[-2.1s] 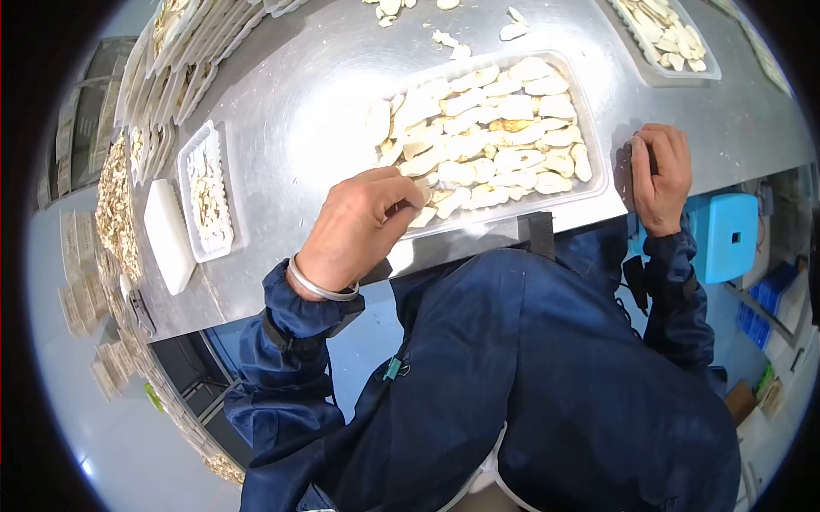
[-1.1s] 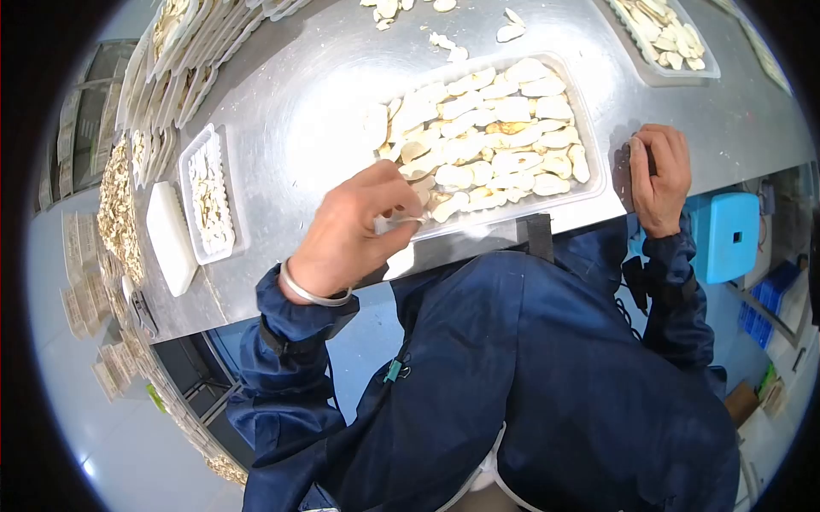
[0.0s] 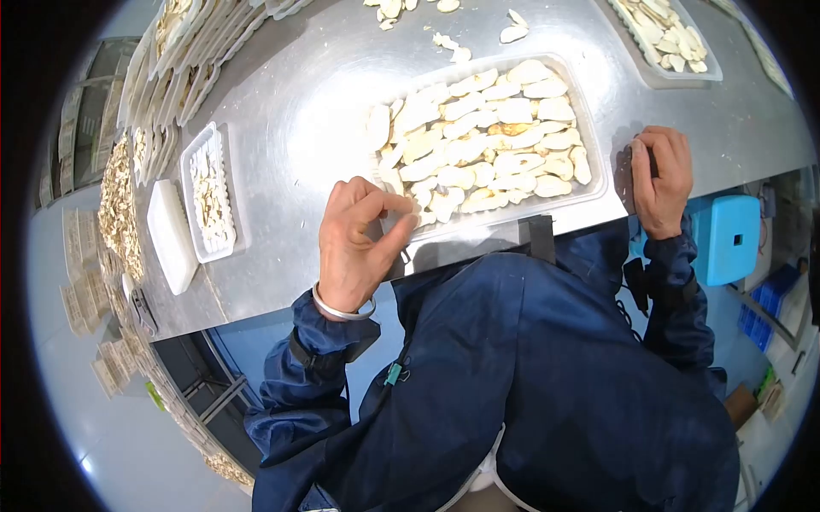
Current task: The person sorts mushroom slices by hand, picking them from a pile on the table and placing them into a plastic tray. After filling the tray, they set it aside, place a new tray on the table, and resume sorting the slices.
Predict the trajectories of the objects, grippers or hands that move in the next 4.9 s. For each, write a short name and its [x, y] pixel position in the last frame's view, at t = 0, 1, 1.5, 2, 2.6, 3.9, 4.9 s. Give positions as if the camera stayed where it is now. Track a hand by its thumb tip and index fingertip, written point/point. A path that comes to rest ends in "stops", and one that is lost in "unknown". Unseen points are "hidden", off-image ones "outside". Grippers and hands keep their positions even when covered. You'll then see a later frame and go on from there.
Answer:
slim pale mushroom slice: [518, 18] [518, 18] [518, 18] [518, 18] [518, 18] [518, 18] [496, 42]
cream mushroom slice: [423, 218] [425, 221] [453, 211] [433, 217] [410, 226] stops
left hand: [408, 222]/[404, 209] [404, 229]/[405, 216] [439, 212]/[448, 197] [452, 216]/[464, 204] [500, 31]/[486, 26] [427, 156]/[413, 148] [469, 54]/[461, 49]

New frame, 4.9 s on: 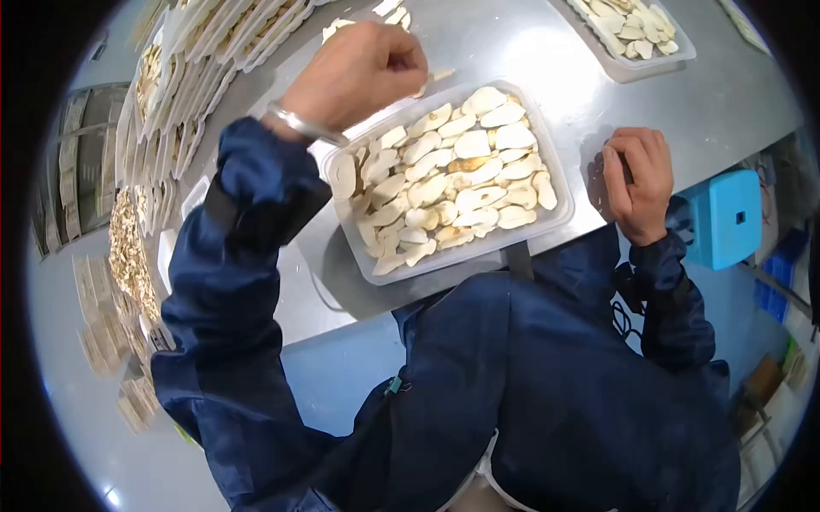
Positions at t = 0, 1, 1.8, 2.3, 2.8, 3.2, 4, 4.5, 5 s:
short rounded mushroom slice: [416, 89] [416, 89] [393, 71] hidden hidden hidden hidden hidden hidden
small oval mushroom piece: hidden [403, 79] hidden hidden [371, 86] stops
long pale mushroom slice: [392, 21] [392, 21] [392, 21] [392, 21] [392, 21] [392, 21] [382, 111] [397, 120] [411, 129]
left hand: [416, 92]/[408, 88] [388, 84]/[401, 68] [390, 71]/[381, 68] [503, 91]/[494, 85] [329, 66]/[330, 63] [363, 43]/[359, 40] [369, 101]/[366, 100] [400, 112]/[391, 109] [355, 41]/[356, 37]

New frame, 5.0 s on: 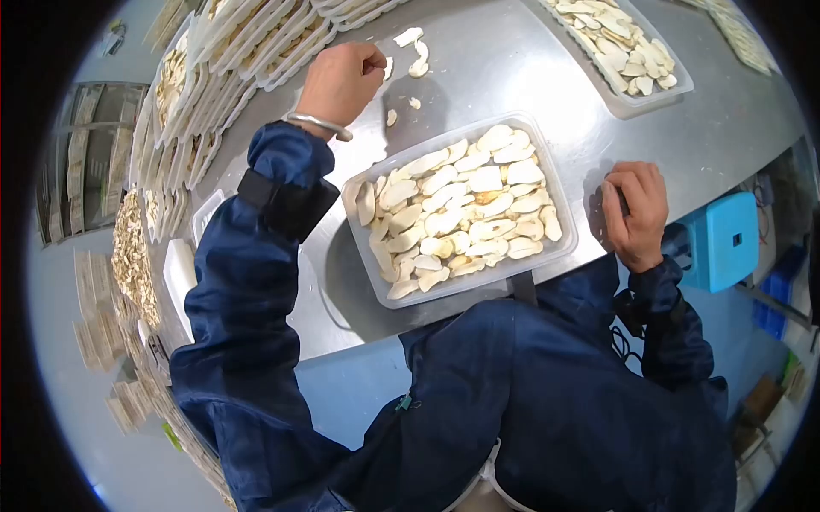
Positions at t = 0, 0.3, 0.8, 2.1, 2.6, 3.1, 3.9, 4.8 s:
left hand: [380, 72]/[380, 68] [395, 53]/[393, 52] [377, 62]/[373, 58] [370, 83]/[363, 76] [352, 72]/[353, 65] [353, 84]/[348, 78] [368, 178]/[364, 171] [358, 106]/[352, 110]

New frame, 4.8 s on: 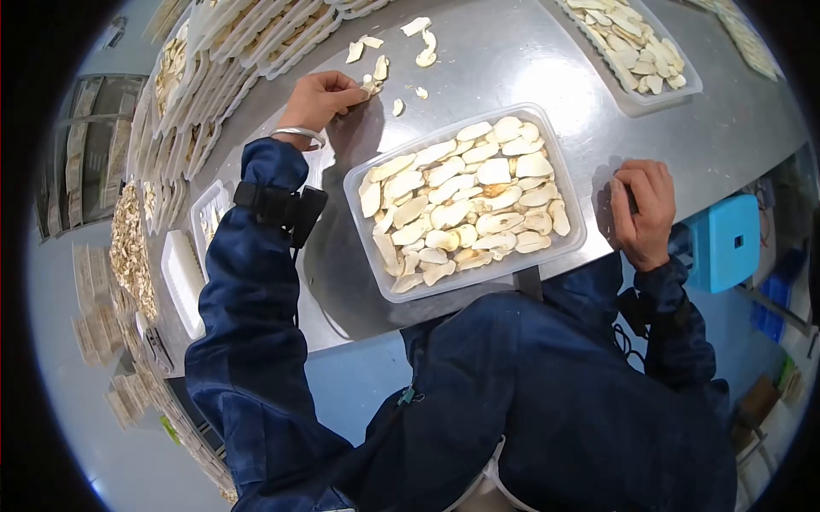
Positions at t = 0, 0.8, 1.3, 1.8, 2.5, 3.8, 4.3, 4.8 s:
small pale mushroom piece: [368, 90] [386, 182] hidden hidden hidden hidden hidden hidden
left hand: [363, 95]/[357, 98] [377, 196]/[367, 195] [367, 120]/[358, 117] [400, 109]/[386, 110] [327, 79]/[337, 75] [176, 208]/[173, 199] [368, 101]/[361, 97] [222, 172]/[217, 168]

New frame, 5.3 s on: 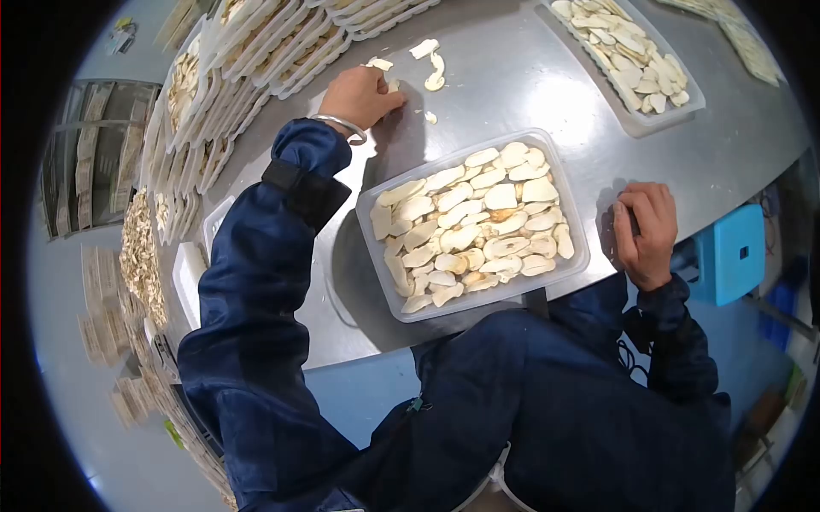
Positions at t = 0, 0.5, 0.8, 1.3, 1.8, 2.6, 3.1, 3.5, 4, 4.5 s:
yellowish tapered mushroom slice: [393, 87] [373, 156] [373, 156] [373, 156] [373, 156] [373, 156] [373, 156] [377, 153] [418, 199] [469, 258]
left hand: [403, 99]/[377, 101] [388, 87]/[385, 77] [395, 85]/[394, 83] [429, 120]/[427, 114] [429, 131]/[420, 122] [397, 125]/[395, 118] [263, 180]/[263, 173] [371, 160]/[366, 156] [436, 238]/[434, 234] [463, 257]/[449, 256]

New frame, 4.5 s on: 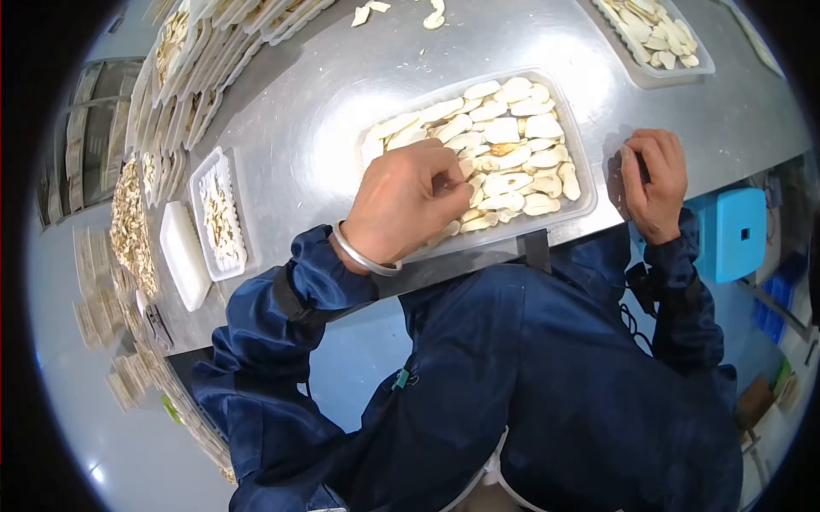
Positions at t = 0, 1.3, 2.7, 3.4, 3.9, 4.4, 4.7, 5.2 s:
wedge-shaped mushroom slice: [360, 15] [360, 15] [371, 156] hidden hidden hidden hidden hidden
left hand: [462, 190]/[446, 190] [347, 26]/[339, 26] [356, 169]/[352, 165] [384, 215]/[378, 213] [391, 221]/[382, 214] [390, 243]/[382, 230] [394, 249]/[382, 233] [360, 144]/[350, 134]

